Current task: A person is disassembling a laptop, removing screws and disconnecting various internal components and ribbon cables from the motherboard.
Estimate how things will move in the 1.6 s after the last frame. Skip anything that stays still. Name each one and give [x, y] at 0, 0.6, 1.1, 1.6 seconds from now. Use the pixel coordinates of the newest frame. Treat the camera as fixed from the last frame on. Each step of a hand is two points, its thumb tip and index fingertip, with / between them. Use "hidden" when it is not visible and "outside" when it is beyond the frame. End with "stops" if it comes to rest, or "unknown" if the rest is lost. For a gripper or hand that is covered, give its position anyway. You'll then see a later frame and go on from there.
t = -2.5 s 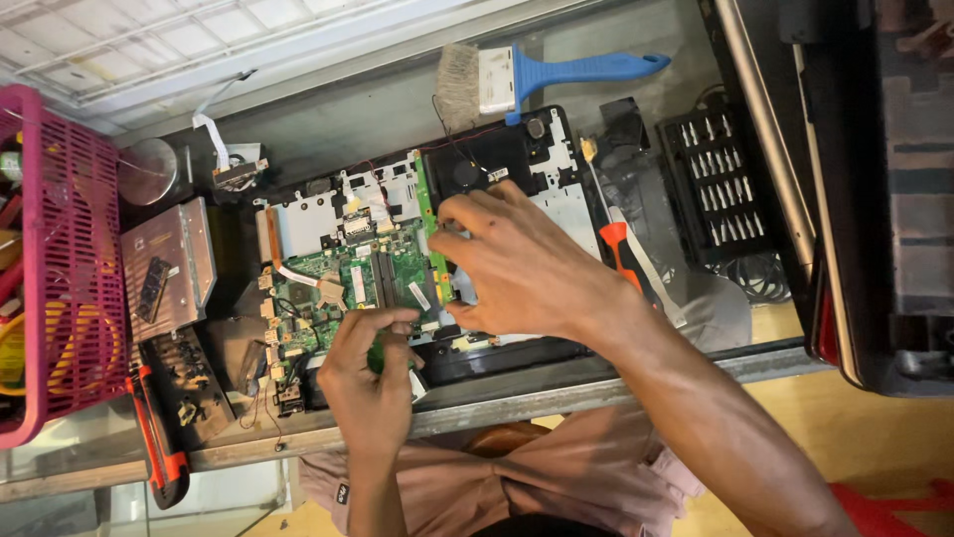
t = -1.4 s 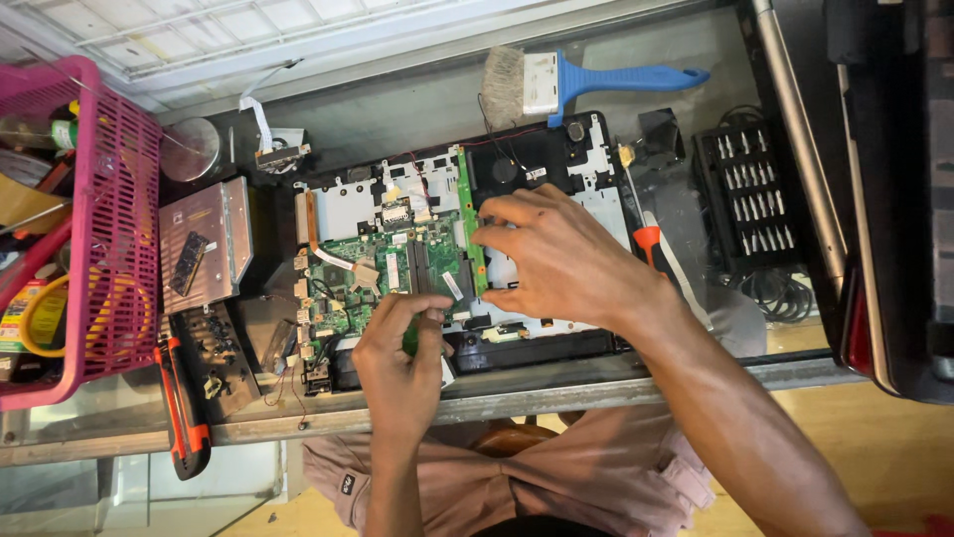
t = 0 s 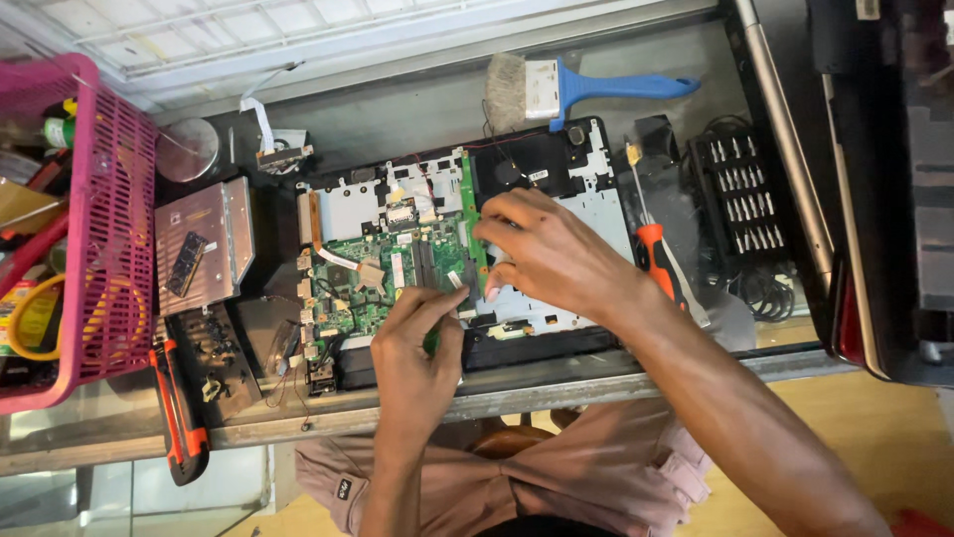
orange and black screwdriver: [651, 239] [646, 242] [641, 245] [711, 239]
small green circuit board: [435, 345] [421, 342] [408, 339] [239, 376]
left hand: [447, 314]/[471, 289] [430, 304]/[441, 266] [401, 325]/[389, 285] [253, 357]/[201, 343]
right hand: [480, 287]/[476, 237] [511, 212]/[512, 194] [633, 281]/[653, 248] [710, 286]/[698, 260]

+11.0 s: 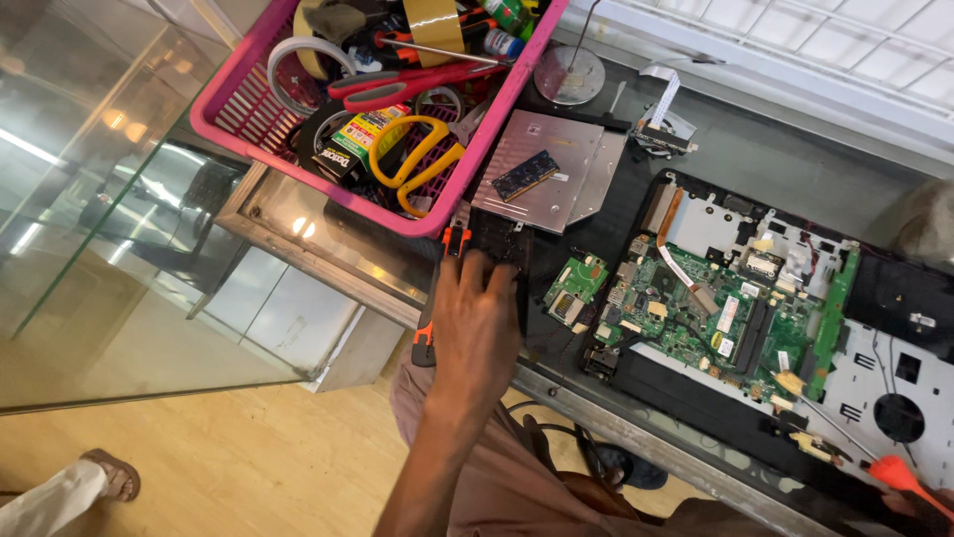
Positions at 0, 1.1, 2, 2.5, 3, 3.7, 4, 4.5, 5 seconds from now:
orange and black screwdriver: [891, 471] outside outside outside outside outside outside outside outside
left hand: [500, 292]/[510, 280] [788, 451]/[789, 442] [747, 463]/[782, 474] [742, 475]/[756, 475] [752, 489]/[771, 485] [842, 474]/[857, 386] [837, 469]/[864, 389] [875, 447]/[823, 356] [894, 373]/[817, 349]
right hand: [949, 488]/outside outside outside outside outside outside outside outside outside

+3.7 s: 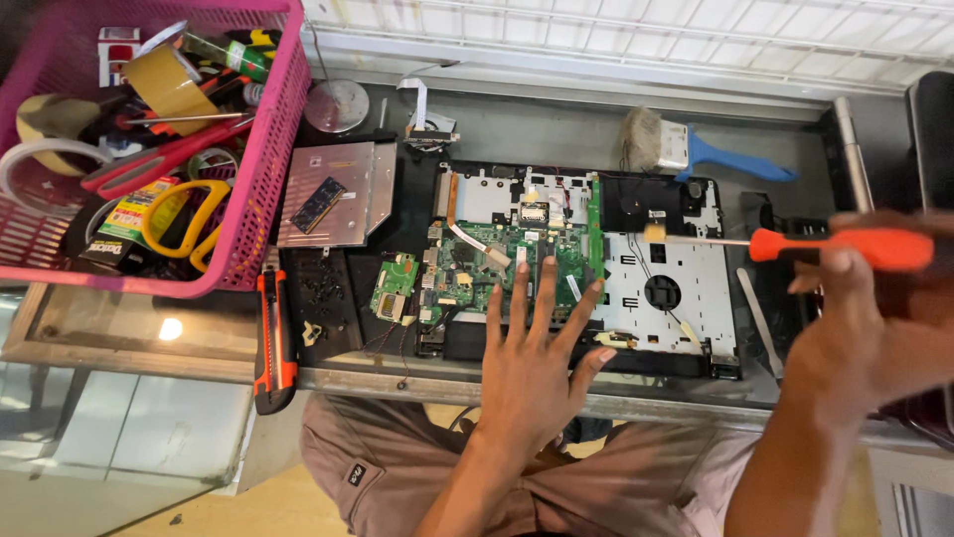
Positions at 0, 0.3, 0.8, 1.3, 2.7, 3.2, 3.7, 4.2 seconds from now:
orange and black screwdriver: [768, 245] [729, 203] [706, 146] [741, 139] [690, 207] [680, 205] [645, 229] [641, 236]
left hand: [613, 351]/[598, 280] [612, 349]/[604, 280] [624, 320]/[580, 267] [641, 261]/[597, 264] [573, 320]/[597, 292] [638, 259]/[633, 248] [625, 254]/[635, 248] [633, 262]/[627, 257]
right hand: [841, 225]/[895, 220] [788, 154]/[853, 121] [768, 92]/[809, 73] [824, 80]/[849, 83] [723, 138]/[746, 120] [630, 213]/[688, 148] [630, 251]/[617, 222] [613, 269]/[605, 235]

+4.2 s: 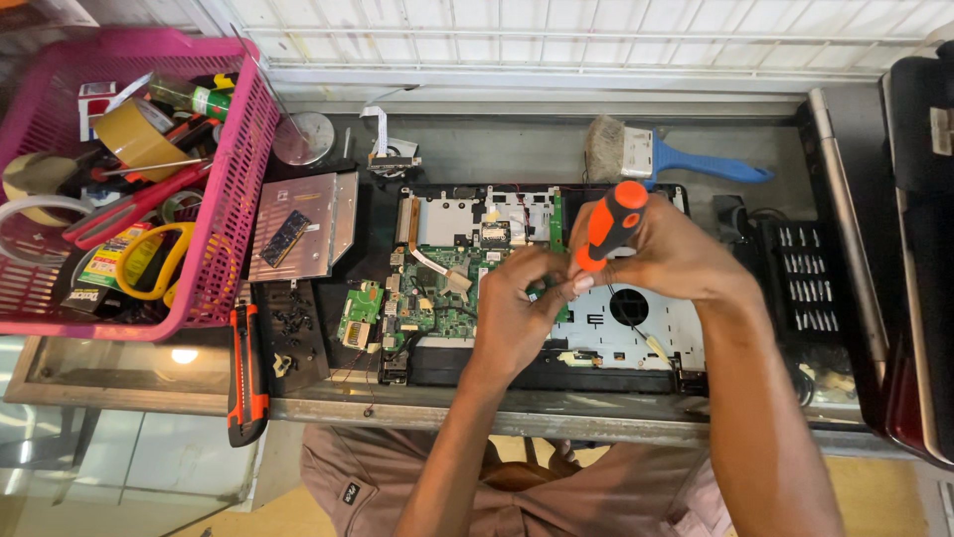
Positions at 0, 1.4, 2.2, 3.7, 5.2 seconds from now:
orange and black screwdriver: [592, 255] [587, 244] [626, 178] [655, 130] [664, 112]
left hand: [588, 281]/[581, 276] [586, 278]/[570, 276] [552, 322]/[558, 298] [551, 343]/[551, 310] [360, 417]/[350, 373]
right hand: [565, 291]/[556, 256] [573, 266]/[564, 245] [593, 208]/[602, 169] [618, 142]/[639, 144] [632, 113]/[656, 114]

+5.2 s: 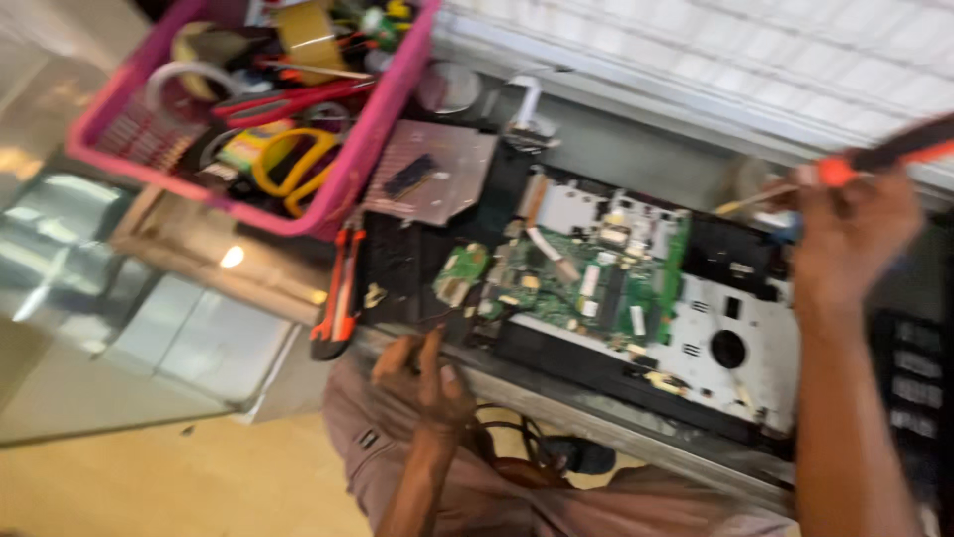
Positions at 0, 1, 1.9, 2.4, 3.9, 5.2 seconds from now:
orange and black screwdriver: [836, 172] [793, 154] [770, 162] [771, 169] [785, 160] [672, 196]
right hand: [799, 163]/[828, 172] [760, 158]/[783, 159] [721, 179]/[735, 177] [714, 188]/[735, 184] [736, 178]/[739, 169] [650, 253]/[665, 246]

